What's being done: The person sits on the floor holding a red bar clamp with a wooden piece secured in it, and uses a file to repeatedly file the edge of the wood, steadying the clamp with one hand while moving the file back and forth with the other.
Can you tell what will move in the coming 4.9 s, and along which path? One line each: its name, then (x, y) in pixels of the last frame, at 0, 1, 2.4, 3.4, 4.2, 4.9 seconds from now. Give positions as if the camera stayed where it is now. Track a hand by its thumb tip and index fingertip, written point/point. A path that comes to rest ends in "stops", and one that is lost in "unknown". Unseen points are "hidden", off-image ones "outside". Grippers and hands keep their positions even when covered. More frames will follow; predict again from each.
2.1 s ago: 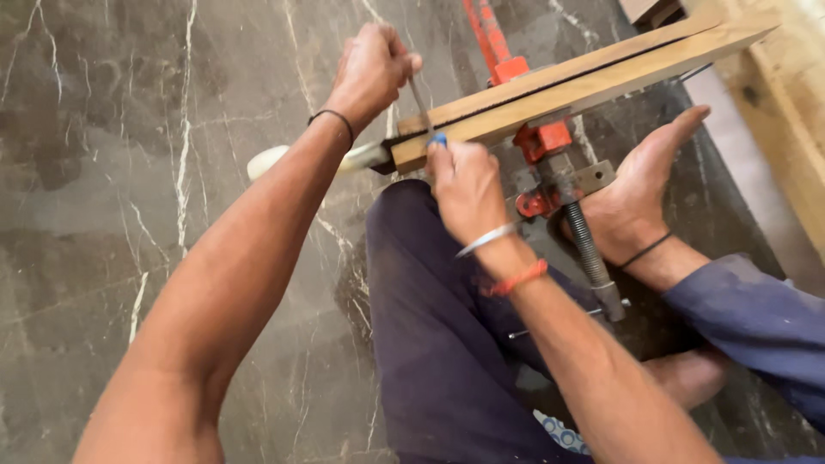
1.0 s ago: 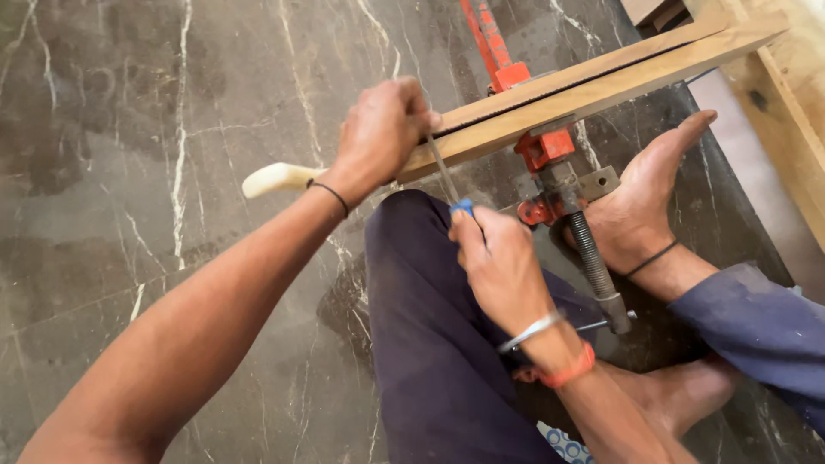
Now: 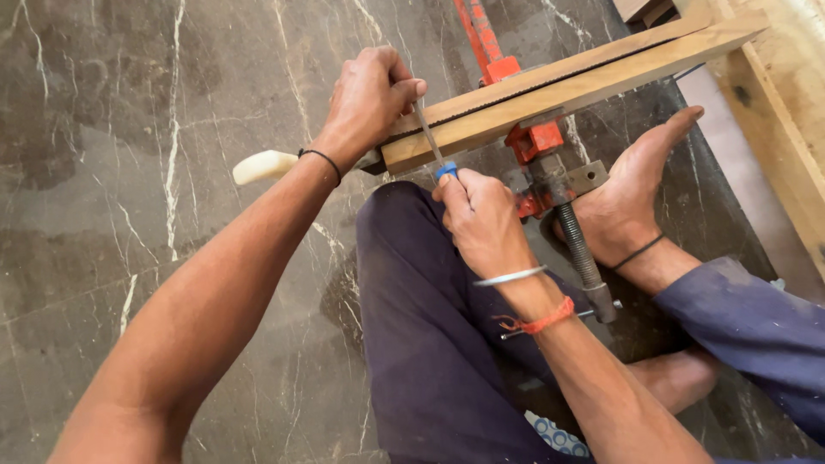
metal file with blue handle: (440, 157) (450, 178) (456, 188) (455, 138) (437, 152) (447, 171)
left hand: (421, 86)/(403, 94) (427, 96)/(410, 103) (430, 108)/(410, 112) (433, 57)/(414, 69) (424, 85)/(407, 94) (428, 96)/(409, 102)
right hand: (448, 182)/(444, 211) (456, 196)/(456, 226) (461, 202)/(460, 235) (463, 161)/(451, 187) (434, 159)/(438, 187) (450, 190)/(452, 216)

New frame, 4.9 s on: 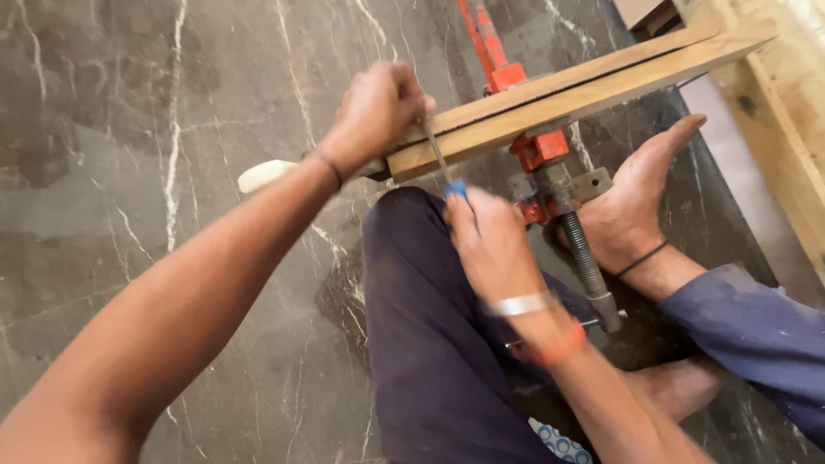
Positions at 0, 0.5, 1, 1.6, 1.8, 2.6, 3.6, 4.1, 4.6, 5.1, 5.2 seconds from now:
metal file with blue handle: (450, 178) (456, 197) (453, 146) (451, 165) (460, 189) (458, 176) (458, 139) (453, 162) (445, 148) (448, 159) (460, 193)
left hand: (431, 102)/(412, 108) (427, 109)/(412, 110) (431, 68)/(411, 79) (433, 90)/(415, 98) (435, 105)/(417, 111) (435, 97)/(419, 104) (435, 62)/(415, 74) (433, 88)/(415, 95) (430, 77)/(412, 82) (431, 84)/(414, 92) (437, 106)/(419, 108)
right hand: (454, 197)/(455, 223) (463, 210)/(459, 232) (461, 170)/(455, 198) (459, 187)/(462, 211) (464, 201)/(468, 220) (464, 197)/(467, 216) (465, 162)/(462, 189) (460, 181)/(462, 202) (441, 159)/(450, 181) (451, 173)/(455, 194) (461, 200)/(462, 218)

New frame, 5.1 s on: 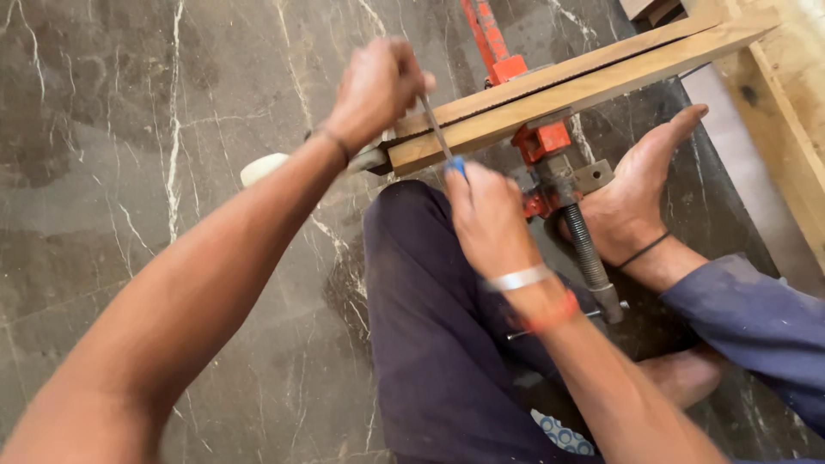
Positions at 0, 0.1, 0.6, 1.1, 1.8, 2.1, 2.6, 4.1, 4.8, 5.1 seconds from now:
metal file with blue handle: (449, 152) (461, 187) (459, 141) (457, 168) (444, 139) (467, 185) (469, 184) (453, 157) (454, 154) (438, 125)
left hand: (431, 77)/(413, 86) (437, 99)/(419, 102) (437, 61)/(417, 70) (438, 92)/(419, 98) (430, 68)/(413, 78) (443, 102)/(423, 102) (445, 101)/(426, 100) (434, 79)/(415, 84) (433, 80)/(415, 86) (420, 56)/(405, 66)
right hand: (452, 165)/(456, 188) (462, 192)/(463, 211) (464, 162)/(463, 183) (466, 195)/(468, 217) (450, 156)/(454, 180) (472, 198)/(474, 219) (470, 194)/(472, 218) (459, 172)/(464, 191) (456, 168)/(462, 188) (447, 145)/(454, 169)

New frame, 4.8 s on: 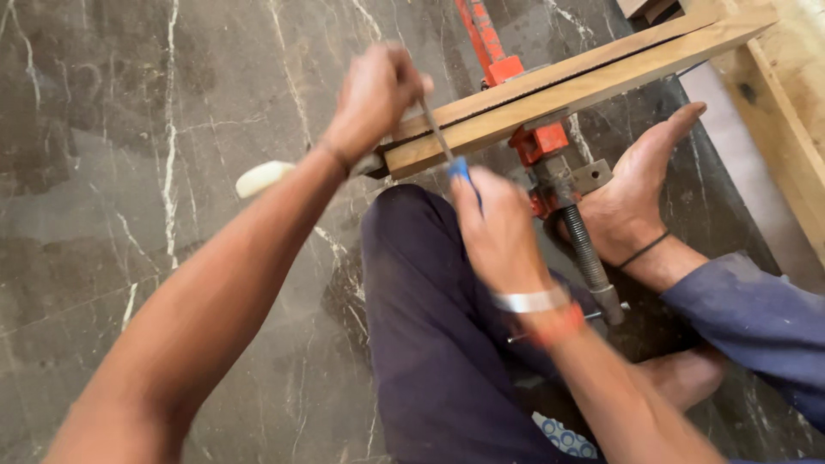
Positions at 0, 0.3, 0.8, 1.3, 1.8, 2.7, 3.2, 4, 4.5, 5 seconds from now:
metal file with blue handle: (451, 156) (434, 127) (454, 147) (446, 145) (446, 139) (444, 131) (445, 131) (467, 175) (463, 179) (466, 186)
left hand: (429, 82)/(410, 89) (416, 59)/(400, 69) (431, 66)/(412, 77) (431, 72)/(409, 82) (426, 64)/(409, 75) (425, 57)/(409, 69) (425, 61)/(407, 69) (441, 99)/(421, 99) stops
right hand: (453, 171)/(459, 191) (444, 148)/(451, 171) (462, 164)/(468, 189) (450, 157)/(456, 180) (451, 154)/(456, 178) (448, 142)/(456, 168) (452, 148)/(457, 172) (474, 195)/(475, 215) (469, 191)/(473, 212) (470, 199)/(471, 221)

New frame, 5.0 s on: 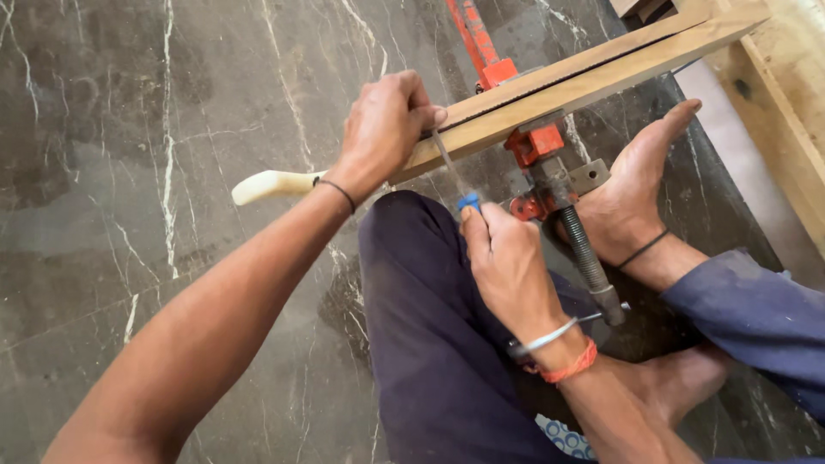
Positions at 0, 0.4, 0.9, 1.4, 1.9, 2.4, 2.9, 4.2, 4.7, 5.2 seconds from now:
metal file with blue handle: (463, 189) (451, 132) (459, 164) (458, 173) (464, 185) (466, 188) (464, 181) (449, 158) (434, 122) (463, 146)
left hand: (434, 105)/(414, 108) (425, 55)/(408, 69) (430, 93)/(412, 102) (429, 97)/(411, 105) (433, 107)/(414, 107) (435, 113)/(416, 112) (439, 103)/(417, 106) (433, 78)/(408, 85) (416, 56)/(399, 67) (437, 68)/(414, 77)
right hand: (466, 203)/(468, 224) (459, 150)/(458, 177) (470, 190)/(473, 209) (461, 186)/(470, 209) (472, 204)/(477, 223) (475, 208)/(479, 227) (469, 193)/(477, 215) (452, 172)/(458, 192) (439, 140)/(446, 160) (473, 176)/(469, 193)

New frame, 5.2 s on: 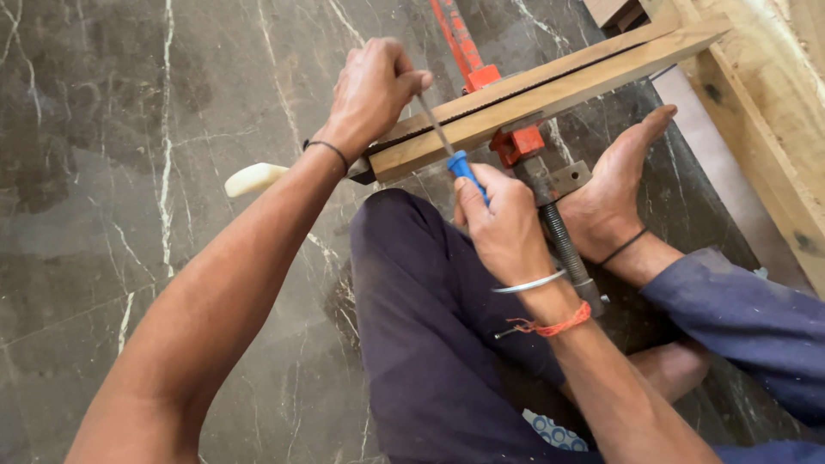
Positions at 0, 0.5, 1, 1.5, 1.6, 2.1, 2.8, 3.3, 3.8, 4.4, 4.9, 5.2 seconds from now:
metal file with blue handle: (451, 150) (438, 152) (432, 134) (435, 135) (441, 145) (444, 148) (454, 142) (459, 177) (454, 173) (432, 130) (428, 126) (460, 191)
left hand: (427, 75)/(405, 84) (418, 82)/(404, 94) (415, 64)/(399, 78) (411, 63)/(397, 78) (420, 71)/(404, 83) (423, 80)/(407, 87) (433, 69)/(411, 81) (430, 101)/(414, 104) (425, 95)/(413, 103) (413, 65)/(397, 74) (412, 61)/(395, 72) (435, 115)/(415, 116)
right hand: (459, 177)/(457, 193) (445, 166)/(452, 185) (441, 155)/(446, 177) (442, 154)/(449, 178) (447, 166)/(458, 188) (449, 168)/(458, 189) (465, 167)/(468, 192) (464, 194)/(473, 216) (459, 189)/(466, 211) (441, 151)/(448, 172) (435, 148)/(444, 173) (467, 217)/(475, 236)

